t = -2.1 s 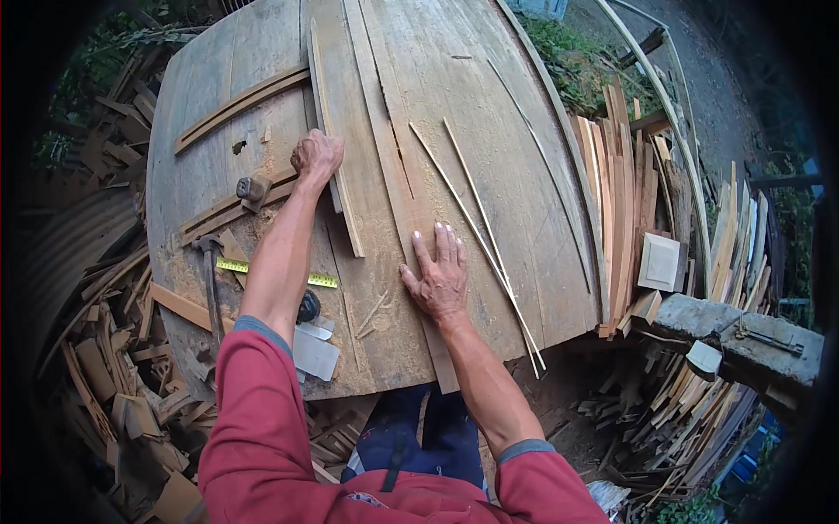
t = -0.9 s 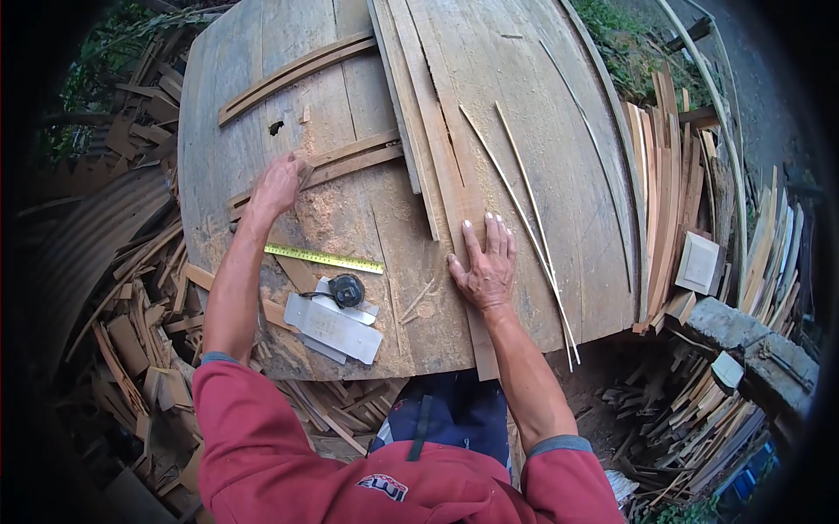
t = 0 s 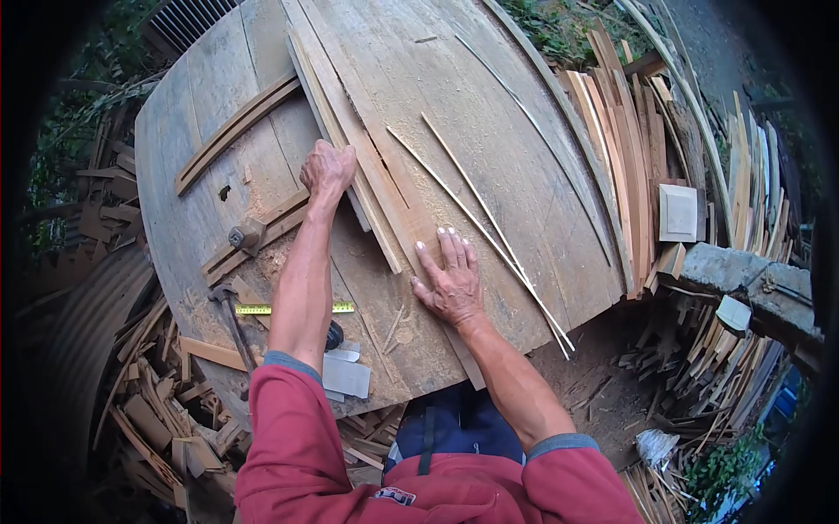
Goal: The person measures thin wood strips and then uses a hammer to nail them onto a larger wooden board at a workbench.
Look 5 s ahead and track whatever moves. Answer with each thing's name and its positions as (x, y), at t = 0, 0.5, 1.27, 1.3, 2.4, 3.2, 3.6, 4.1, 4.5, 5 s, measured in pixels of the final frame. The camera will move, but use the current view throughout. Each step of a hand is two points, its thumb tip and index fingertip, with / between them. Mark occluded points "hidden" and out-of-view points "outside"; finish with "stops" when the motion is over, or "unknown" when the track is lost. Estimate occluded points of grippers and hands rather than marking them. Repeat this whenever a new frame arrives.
wooden guide fence with two slotted arms: (326, 127) (332, 126) (340, 128) (349, 125) (342, 116) stops
left hand: (346, 151)/(330, 156) (347, 146)/(333, 156) (357, 152)/(340, 158) (361, 150)/(344, 156) (360, 132)/(340, 141) (360, 187)/(345, 154) stops
right hand: (417, 283)/(421, 246) (414, 281)/(419, 246) (415, 284)/(415, 245) (416, 280)/(415, 240) (413, 285)/(422, 232) (418, 286)/(421, 238) (418, 286)/(420, 238) (420, 283)/(420, 238) (416, 284)/(419, 236) (506, 236)/(509, 230)

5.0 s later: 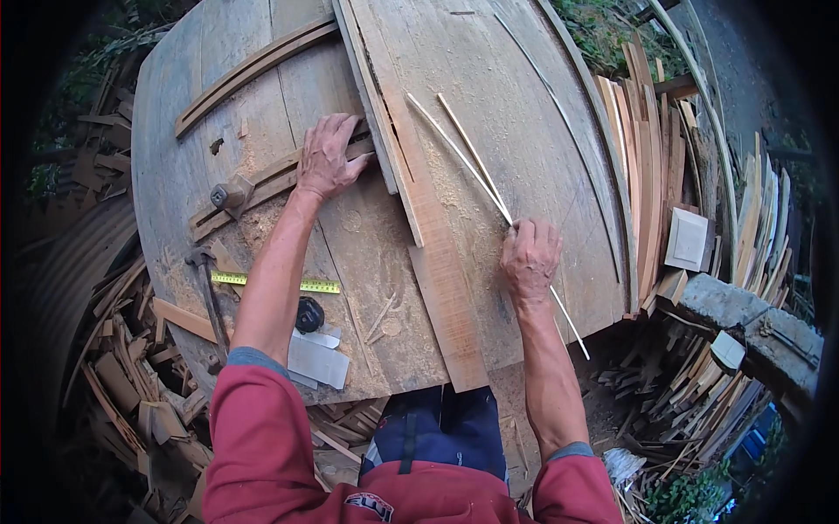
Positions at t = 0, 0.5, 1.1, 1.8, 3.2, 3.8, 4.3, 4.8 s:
thin pale wood strip: (507, 223) (454, 247) (429, 240) (427, 239) (433, 250) (421, 225) (477, 280) (562, 214)
left hand: (361, 155)/(354, 117) (362, 156)/(354, 118) (360, 155)/(353, 117) (362, 152)/(354, 114) (361, 153)/(354, 115) (361, 153)/(354, 115) (358, 150)/(353, 113) (344, 142)/(341, 109)
right hand: (516, 234)/(520, 227) (462, 269)/(461, 251) (438, 258)/(434, 243) (434, 256)/(430, 240) (444, 271)/(440, 256) (431, 242)/(426, 232) (484, 307)/(481, 290) (454, 248)/(483, 214)

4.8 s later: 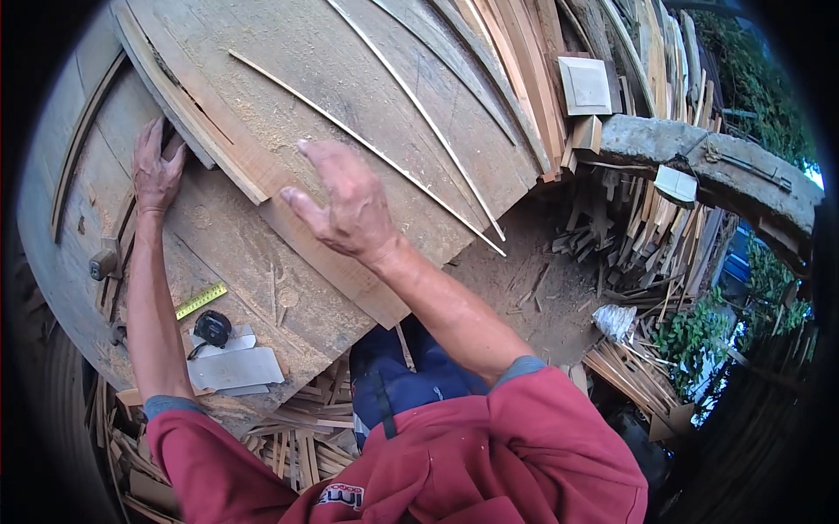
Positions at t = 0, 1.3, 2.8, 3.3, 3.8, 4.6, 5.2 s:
thin pale wood strip: (422, 111) (422, 111) (422, 111) (422, 111) (422, 111) (395, 69) (292, 165)
wooden clamp knob with metal nut: (105, 263) (113, 252) (111, 259) (110, 253) (101, 260) (98, 292) (98, 292)
left hand: (175, 144)/(160, 116) (110, 245)/(108, 264) (111, 253)/(104, 263) (103, 232)/(99, 264) (95, 256)/(91, 257) (386, 155)/(375, 138) (320, 189)/(313, 171)
right hand: (295, 188)/(311, 138) (256, 196)/(257, 163) (249, 209)/(252, 173) (254, 198)/(255, 168) (247, 207)/(249, 173) (462, 188)/(463, 185) (658, 197)/(691, 195)

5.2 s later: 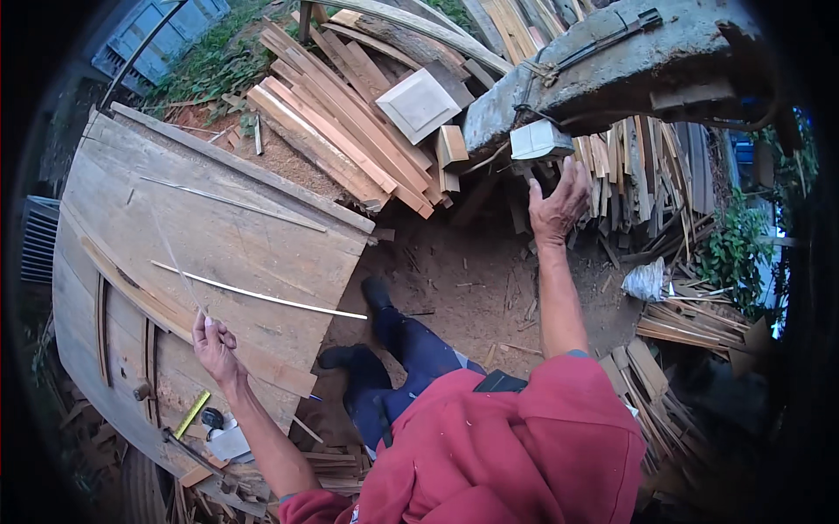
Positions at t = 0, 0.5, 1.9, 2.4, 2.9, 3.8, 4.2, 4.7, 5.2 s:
thin pale wood strip: (199, 307) (241, 325) (232, 335) (228, 330) (227, 328) (213, 316) (202, 309) (216, 321) (209, 313)
left hand: (213, 316)/(211, 306) (248, 335)/(249, 324) (202, 295)/(200, 296) (198, 291)/(196, 292) (192, 287)/(189, 286) (189, 280)/(185, 278) stops
right hand: (532, 187)/(564, 163) (568, 174)/(584, 153) (296, 364)/(276, 347) (293, 358)/(274, 343) (280, 350)/(260, 337) (252, 335)/(236, 322) (240, 327)/(226, 315) (254, 339)/(246, 328) (241, 327)/(234, 318)

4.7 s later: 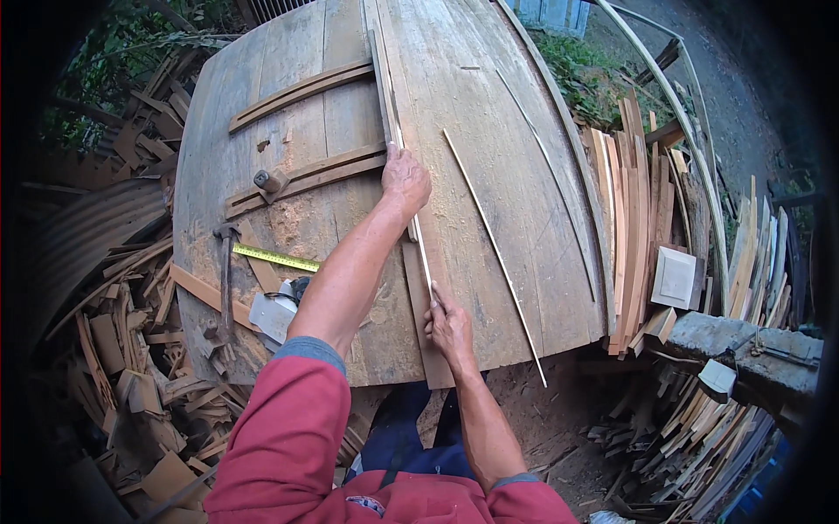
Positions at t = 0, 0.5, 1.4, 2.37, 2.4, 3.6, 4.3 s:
thin pale wood strip: (421, 246) (419, 232) (415, 203) (401, 144) (400, 142) (574, 233) (438, 281)
left hand: (419, 182)/(413, 177) (421, 183)/(416, 177) (422, 181)/(415, 175) (424, 170)/(417, 160) (423, 168)/(416, 157) (369, 311)/(395, 285) (424, 219)/(421, 212)
right hand: (432, 298)/(432, 280) (431, 274)/(430, 260) (430, 252)/(424, 240) (426, 220)/(417, 211) (425, 218)/(416, 209) (622, 242)/(619, 230) (444, 322)/(444, 304)

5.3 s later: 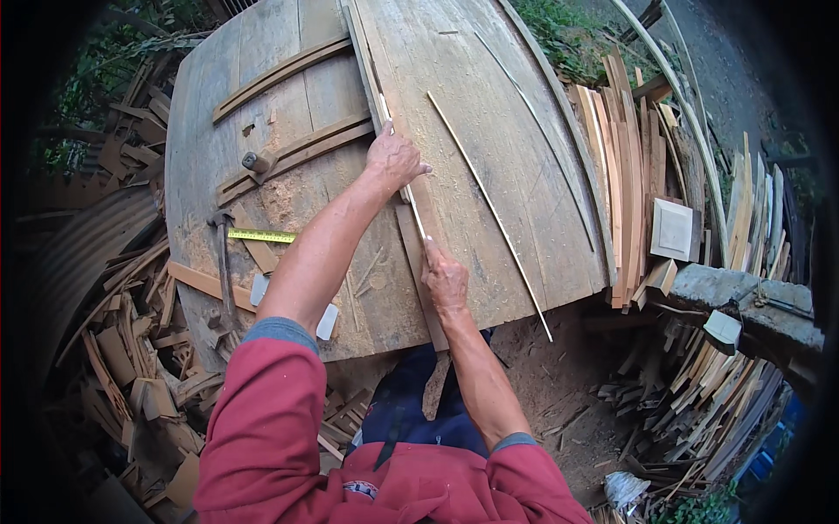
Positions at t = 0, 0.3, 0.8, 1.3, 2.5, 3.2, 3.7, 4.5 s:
thin pale wood strip: (418, 220) (412, 208) (417, 236) (419, 231) (410, 186) (404, 180) (382, 116) (231, 293)
left hand: (429, 172)/(400, 164) (422, 160)/(399, 155) (408, 151)/(394, 151) (403, 148)/(395, 148) (410, 157)/(401, 153) (406, 155)/(397, 148) (407, 152)/(398, 143) (239, 298)/(248, 274)
right hand: (430, 259)/(429, 239) (423, 242)/(422, 226) (436, 300)/(436, 276) (434, 289)/(433, 262) (422, 226)/(418, 203) (423, 230)/(414, 211) (416, 210)/(407, 189) (379, 291)/(372, 284)

